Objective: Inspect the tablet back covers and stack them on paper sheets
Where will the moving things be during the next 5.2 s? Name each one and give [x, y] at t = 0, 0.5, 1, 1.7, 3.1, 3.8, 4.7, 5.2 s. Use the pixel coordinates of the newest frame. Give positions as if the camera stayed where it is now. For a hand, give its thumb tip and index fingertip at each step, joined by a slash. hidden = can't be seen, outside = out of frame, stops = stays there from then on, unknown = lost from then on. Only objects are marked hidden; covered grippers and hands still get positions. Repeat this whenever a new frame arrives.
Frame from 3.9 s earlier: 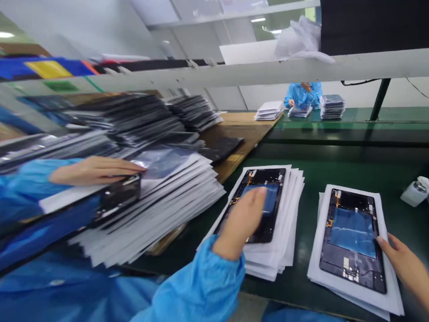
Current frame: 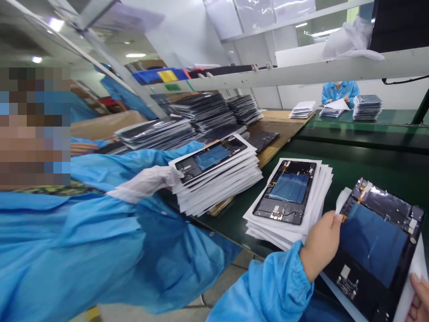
black tablet back cover: [374, 248] [290, 190] [289, 192] [289, 192] [289, 192] [289, 192] [289, 192] hidden
black tablet back cover: hidden [379, 246] [379, 246] [390, 243] hidden hidden [379, 266] [325, 220]
white paper sheet: [414, 273] [287, 231] [277, 227] [277, 227] [277, 227] [277, 227] [277, 227] hidden
white paper sheet: hidden [340, 248] [340, 248] [386, 298] [384, 260] [384, 260] [428, 301] [360, 266]
left hand: [337, 214]/[339, 224] [269, 180]/[268, 186] [352, 228]/[347, 228] [357, 226]/[355, 234] unknown

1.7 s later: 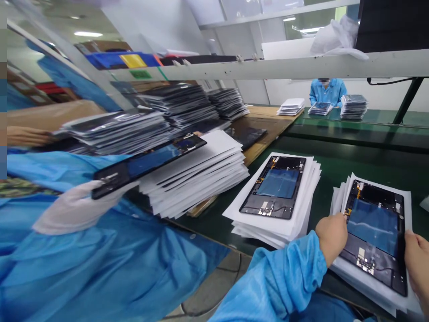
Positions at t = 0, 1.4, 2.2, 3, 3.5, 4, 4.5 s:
black tablet back cover: [373, 232] hidden hidden [363, 253] [317, 215] [275, 181] [275, 181]
white paper sheet: [369, 282] [367, 246] [367, 247] [403, 276] [344, 250] [271, 218] [271, 218]
white paper sheet: hidden hidden hidden hidden [333, 239] [333, 239] [361, 282]
right hand: [404, 230]/[398, 235] [395, 250]/[396, 246] [394, 256]/[396, 254] [407, 251]/[382, 246] [408, 261]/[402, 260] [397, 242]/[401, 245] [395, 239]/[392, 244]

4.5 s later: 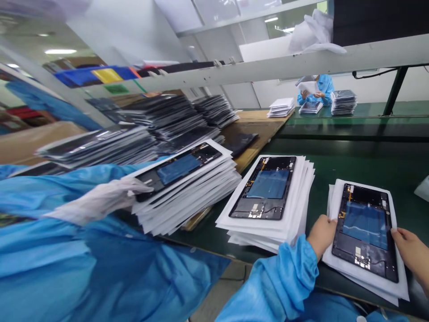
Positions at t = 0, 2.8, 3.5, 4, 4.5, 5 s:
black tablet back cover: [364, 228] hidden [327, 202] [270, 188] [270, 187] [272, 183]
white paper sheet: [362, 275] [364, 249] [371, 202] [269, 229] [265, 228] [267, 225]
right hand: [392, 229]/[390, 233] [391, 262]/[380, 260] [394, 245]/[383, 241] [399, 255]/[397, 252] [405, 248]/[403, 252] [385, 231]/[387, 235]

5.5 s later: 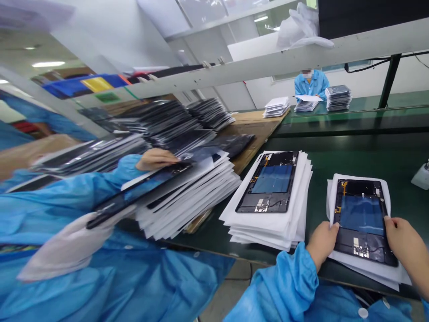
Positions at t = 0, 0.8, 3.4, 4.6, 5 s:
black tablet back cover: [362, 218] [366, 232] [354, 245] [263, 183] [259, 184]
white paper sheet: [359, 263] [354, 283] [388, 252] [262, 223] [251, 223]
left hand: [335, 221]/[333, 230] [332, 211]/[345, 222] [332, 214]/[330, 225] [242, 176]/[244, 182] [325, 240]/[329, 234]
right hand: [384, 218]/[384, 226] [395, 228]/[394, 226] [386, 244]/[373, 242] [390, 244]/[391, 246] [385, 228]/[392, 230]

